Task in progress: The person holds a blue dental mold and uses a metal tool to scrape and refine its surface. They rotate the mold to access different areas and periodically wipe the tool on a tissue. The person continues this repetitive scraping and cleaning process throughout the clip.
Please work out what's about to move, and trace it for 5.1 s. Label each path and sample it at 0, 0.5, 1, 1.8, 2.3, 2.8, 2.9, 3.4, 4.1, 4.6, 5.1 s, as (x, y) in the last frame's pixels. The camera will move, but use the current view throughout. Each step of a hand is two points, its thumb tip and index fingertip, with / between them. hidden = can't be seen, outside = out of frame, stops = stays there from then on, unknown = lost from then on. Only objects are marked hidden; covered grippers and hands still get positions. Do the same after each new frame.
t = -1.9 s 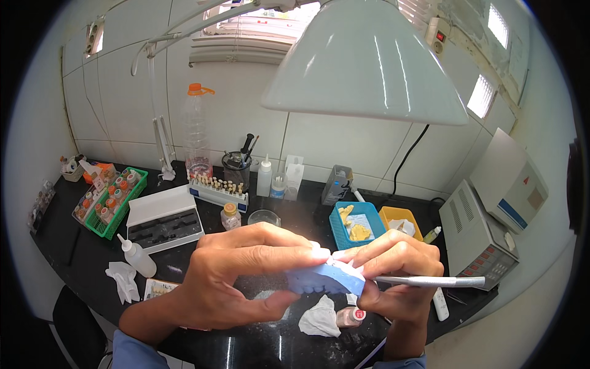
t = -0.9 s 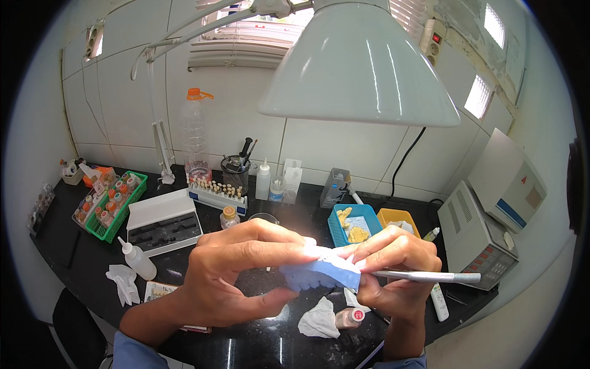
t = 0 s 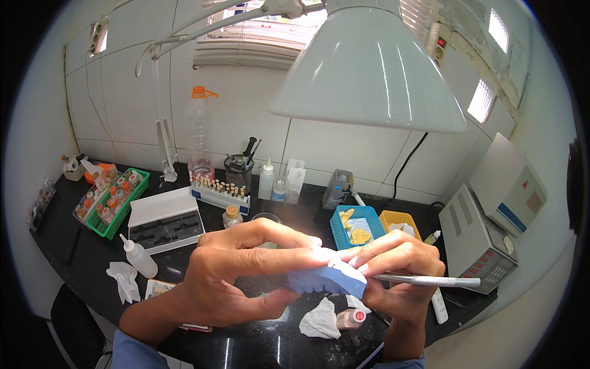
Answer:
blue dental mold: (327, 277) (325, 278) (327, 275) (326, 271) (324, 269) (323, 270) (322, 269) (321, 256) (329, 264) (329, 265) (331, 270)
metal scraping tool: (416, 280) (414, 279) (416, 279) (420, 275) (419, 272) (421, 271) (422, 267) (417, 281) (404, 294) stops
left hand: (298, 294)/(319, 262) (297, 294)/(320, 265) (299, 296)/(319, 261) (303, 298)/(310, 258) (304, 300)/(306, 259) (311, 305)/(312, 258) (310, 305)/(312, 257) (298, 279)/(313, 233) (304, 286)/(318, 238) (308, 287)/(322, 239) (303, 288)/(323, 247)
right hand: (349, 276)/(358, 268) (345, 277)/(354, 269) (348, 270)/(364, 269) (360, 262)/(372, 264) (358, 266)/(373, 260) (364, 262)/(377, 260) (372, 257)/(379, 259) (351, 269)/(366, 262) (338, 281)/(347, 268) stops

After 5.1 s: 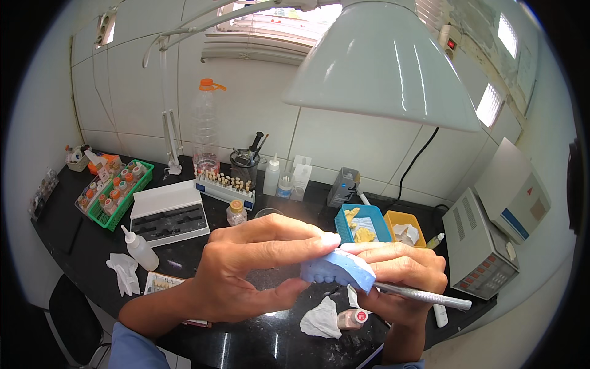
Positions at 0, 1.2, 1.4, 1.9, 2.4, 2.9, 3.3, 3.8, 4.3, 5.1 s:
blue dental mold: (337, 268) (338, 267) (335, 264) (334, 261) (335, 264) (338, 265) (326, 249) (327, 256) (336, 261) (341, 259)
metal scraping tool: (413, 293) (415, 288) (422, 287) (408, 295) (405, 297) (411, 292) (407, 295) (401, 303) (402, 303) (405, 297)
left hand: (308, 286)/(331, 244) (308, 287)/(330, 245) (307, 284)/(324, 242) (306, 284)/(326, 240) (302, 284)/(331, 238) (310, 289)/(329, 246) (314, 285)/(309, 231) (307, 283)/(313, 237) (311, 285)/(330, 239) (320, 291)/(335, 231)
right hand: (343, 281)/(355, 268) (348, 275)/(358, 267) (350, 278)/(366, 269) (341, 280)/(354, 271) (337, 282)/(350, 270) (344, 279)/(359, 272) (354, 280)/(365, 273) (342, 284)/(345, 279) (334, 286)/(345, 277) (340, 286)/(351, 275)

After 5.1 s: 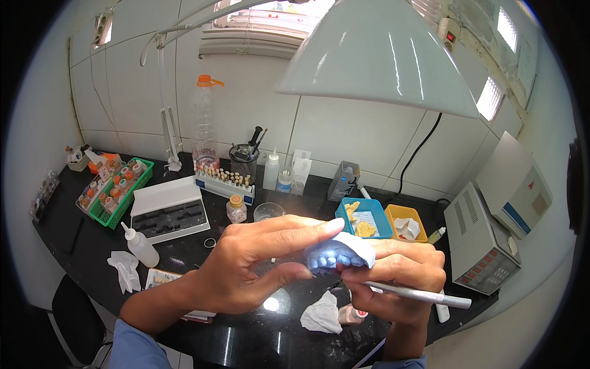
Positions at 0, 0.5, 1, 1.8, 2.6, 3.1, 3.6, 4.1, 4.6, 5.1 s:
blue dental mold: (339, 252) (340, 252) (328, 244) (325, 244) (322, 241) (323, 239) (324, 241) (329, 246) (336, 250) (329, 243)
metal scraping tool: (406, 292) (407, 289) (400, 289) (404, 289) (400, 295) (396, 297) (394, 294) (390, 296) (397, 289) (395, 290)
left hand: (318, 285)/(333, 223) (317, 284)/(333, 224) (307, 273)/(321, 221) (309, 273)/(313, 229) (315, 271)/(310, 226) (308, 264)/(310, 224) (307, 264)/(312, 223) (312, 264)/(328, 219) (311, 270)/(336, 227) (308, 268)/(321, 225)
right hand: (340, 280)/(350, 269) (342, 276)/(354, 269) (346, 268)/(353, 262) (345, 269)/(358, 260) (341, 271)/(350, 263) (342, 275)/(347, 266) (338, 271)/(347, 264) (337, 275)/(338, 265) (340, 270)/(347, 260) (339, 265)/(351, 259)

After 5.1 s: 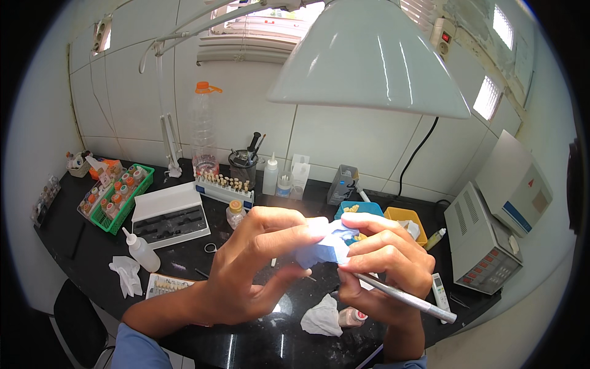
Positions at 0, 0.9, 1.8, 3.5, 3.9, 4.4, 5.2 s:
metal scraping tool: (392, 292) (395, 284) (382, 299) (391, 288) (384, 290) (387, 288) (392, 290)
left hand: (305, 271)/(316, 229) (307, 266)/(312, 226) (309, 265)/(331, 223) (303, 267)/(324, 218) (305, 268)/(304, 216) (302, 269)/(300, 218) (305, 269)/(301, 227)
right hand: (335, 268)/(347, 262) (342, 264)/(350, 260) (329, 282)/(334, 270) (334, 272)/(341, 264) (332, 268)/(340, 262) (331, 265)/(342, 258) (337, 266)/(346, 263)

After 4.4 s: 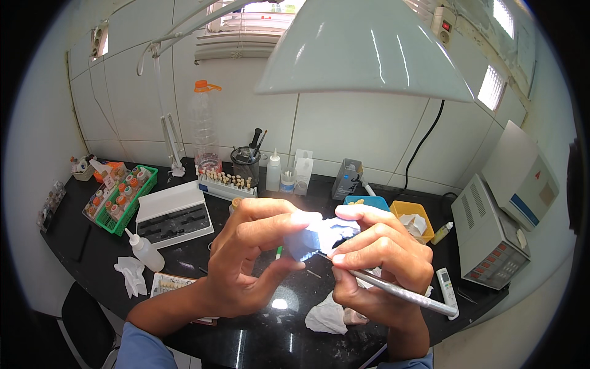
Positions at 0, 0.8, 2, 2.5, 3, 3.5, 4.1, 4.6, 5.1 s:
blue dental mold: (318, 238) (319, 242) (320, 240) (326, 244) (329, 246) (331, 248) (324, 241) (320, 237) (313, 236)
metal scraping tool: (390, 288) (395, 290) (386, 301) (387, 300) (395, 288) (397, 286) (386, 295) (384, 295) (378, 303)
left hand: (302, 268)/(297, 216) (305, 268)/(298, 225) (306, 263)/(316, 211) (307, 266)/(325, 223) (309, 266)/(329, 226) (309, 270)/(331, 226) (303, 265)/(319, 218) (303, 262)/(299, 223) (304, 264)/(283, 243)
right hand: (333, 263)/(343, 257) (338, 264)/(347, 262) (330, 285)/(335, 274) (329, 285)/(334, 272) (337, 277)/(339, 268) (337, 275)/(342, 265) (335, 274)/(340, 268) (340, 267)/(340, 268) (329, 277)/(336, 272)

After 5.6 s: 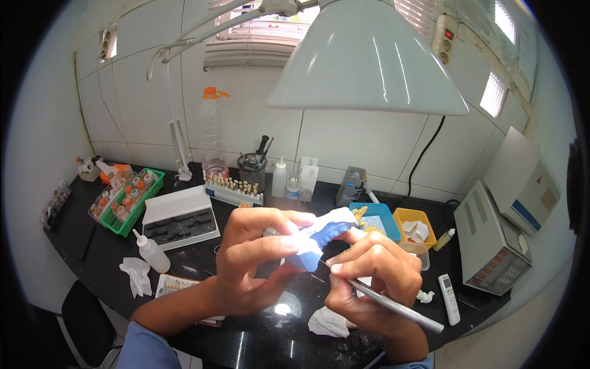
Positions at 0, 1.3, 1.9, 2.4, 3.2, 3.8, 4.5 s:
blue dental mold: (319, 237) (276, 337) (281, 341) (280, 339) (264, 344) (277, 356) (286, 359)
metal scraping tool: (382, 299) (429, 322) (365, 363) outside outside outside outside
red-handled toothbrush: hidden (417, 290) (335, 333) (317, 362) (331, 343) (306, 333) (301, 332)
left hand: (310, 264)/(301, 244) (284, 353)/(270, 333) (285, 358)/(274, 327) (286, 357)/(280, 329) (268, 363)/(254, 335) outside/(257, 329) (270, 361)/(287, 343)
right hand: (337, 275)/(341, 272) (425, 309)/(423, 300) (351, 356)/(343, 342) outside/(327, 360) (344, 358)/(348, 350) (314, 363)/(326, 350) outside/(297, 366)

